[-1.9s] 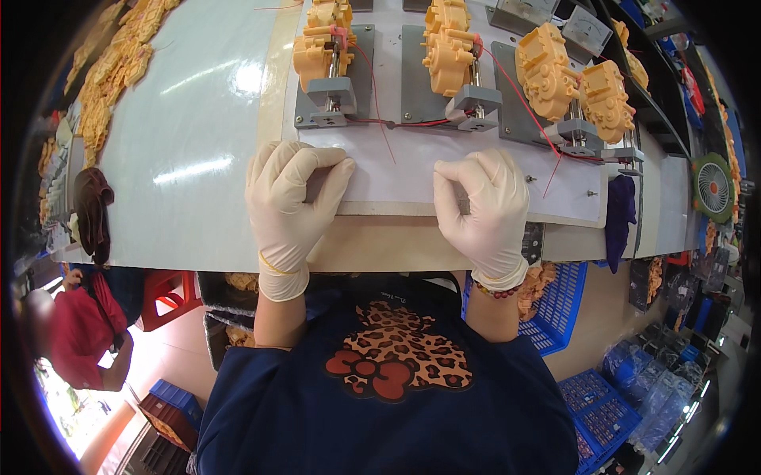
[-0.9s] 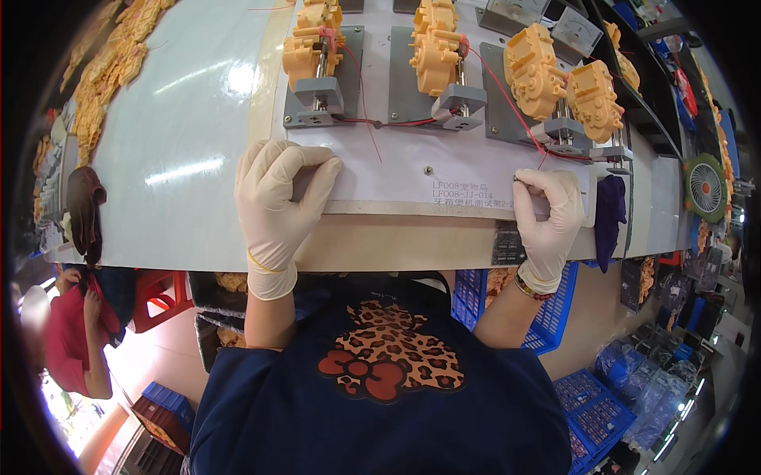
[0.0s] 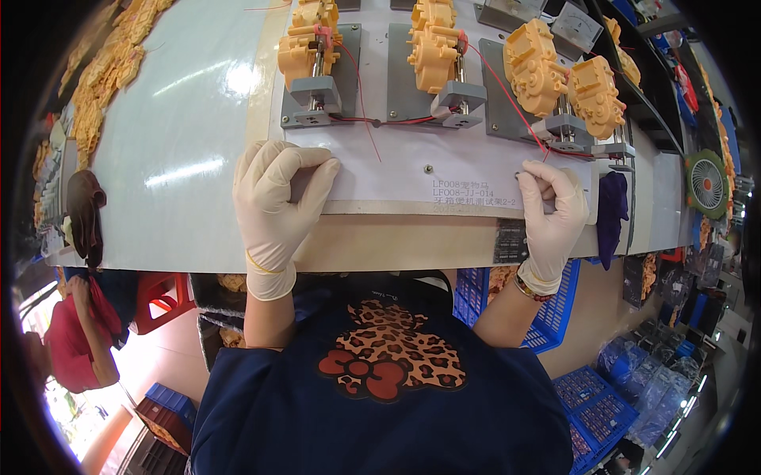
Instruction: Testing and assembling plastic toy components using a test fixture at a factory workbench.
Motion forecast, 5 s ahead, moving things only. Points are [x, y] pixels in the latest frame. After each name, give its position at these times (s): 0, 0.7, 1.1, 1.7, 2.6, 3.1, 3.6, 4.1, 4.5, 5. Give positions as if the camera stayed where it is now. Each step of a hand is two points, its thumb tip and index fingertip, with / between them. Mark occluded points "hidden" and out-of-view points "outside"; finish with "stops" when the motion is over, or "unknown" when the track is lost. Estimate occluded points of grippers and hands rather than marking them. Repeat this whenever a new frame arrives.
right hand: [519, 176]/[528, 166] [518, 173]/[524, 162] [519, 177]/[522, 168] [576, 193]/[581, 183] [592, 188]/[592, 181] [596, 179]/[596, 172] [597, 182]/[596, 173] [603, 194]/[611, 177] [505, 196]/[495, 154] [468, 162]/[446, 147]

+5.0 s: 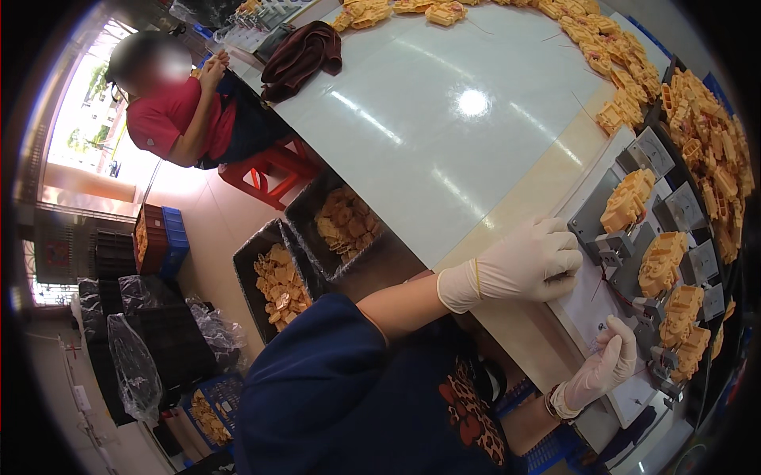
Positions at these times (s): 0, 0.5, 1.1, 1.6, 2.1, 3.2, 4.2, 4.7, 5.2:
left hand: [571, 277]/[563, 270] [570, 277]/[563, 271] [571, 278]/[565, 272] [551, 277]/[566, 271] [554, 274]/[578, 265] [520, 229]/[522, 215] [565, 225]/[550, 205] [574, 251]/[565, 246] [571, 275]/[567, 269]
right hand: [614, 338]/[611, 319] [612, 337]/[608, 318] [610, 339]/[621, 310] [592, 332]/[615, 304] [593, 329]/[614, 304] [577, 320]/[600, 287] [611, 301]/[592, 299] [626, 316]/[611, 316] [633, 336]/[610, 340]

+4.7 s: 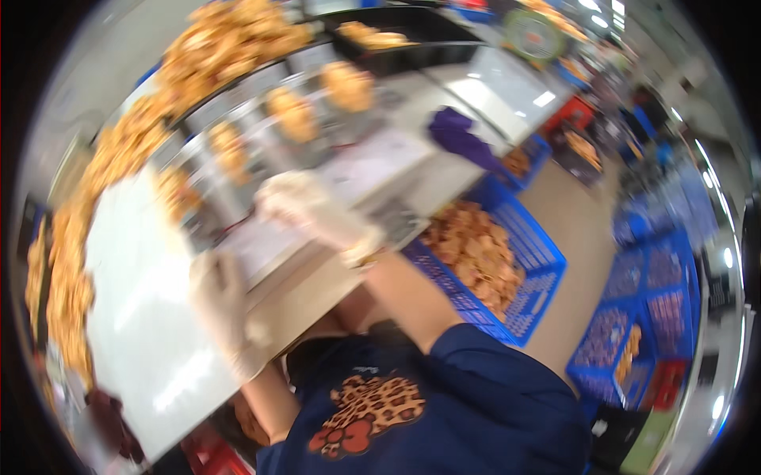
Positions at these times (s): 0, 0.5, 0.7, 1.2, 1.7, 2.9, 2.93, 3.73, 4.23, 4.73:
left hand: [225, 255]/[224, 263] [242, 261]/[234, 267] [239, 267]/[233, 273] [241, 285]/[232, 279] [242, 282]/[234, 270] [241, 282]/[232, 273] [240, 282]/[232, 273] [242, 290]/[235, 279] stops
right hand: [268, 200]/[269, 218] [288, 186]/[294, 215] [291, 195]/[294, 220] [313, 208]/[307, 206] [301, 231]/[289, 223] [316, 233]/[301, 225] [317, 235]/[301, 226] [308, 235]/[294, 229] stops

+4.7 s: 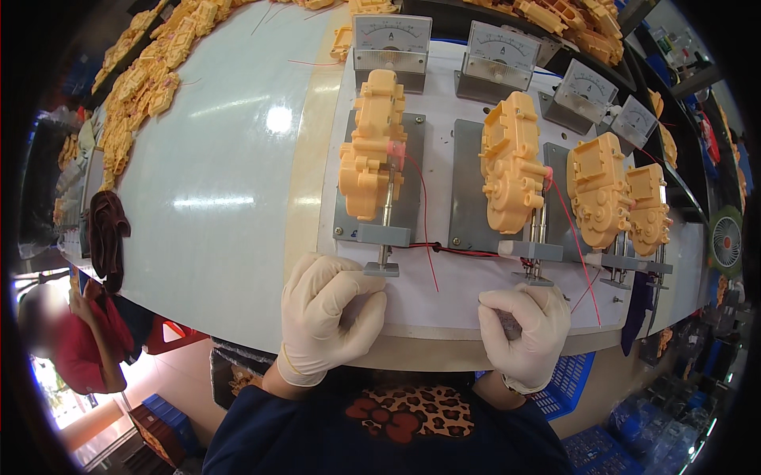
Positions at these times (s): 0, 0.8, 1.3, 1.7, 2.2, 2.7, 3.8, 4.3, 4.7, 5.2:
orange plastic toy gearbox: [512, 163] [512, 163] [512, 163] [512, 163] [512, 163] [512, 163] outside hidden hidden hidden
left hand: [370, 293]/[377, 283] [369, 293]/[376, 283] [370, 293]/[375, 285] [370, 291]/[375, 283] [371, 289]/[374, 283] [448, 292]/[463, 224] outside [369, 298]/[375, 243] [356, 293]/[368, 285] [379, 295]/[383, 274]
right hand: [487, 305]/[489, 299] [481, 300]/[491, 293] [482, 299]/[490, 292] [483, 296]/[488, 293] [487, 293]/[489, 291] [469, 310]/[515, 249] [461, 324]/[492, 278] [558, 320]/[576, 311] [549, 297]/[559, 291] [562, 299]/[572, 290]

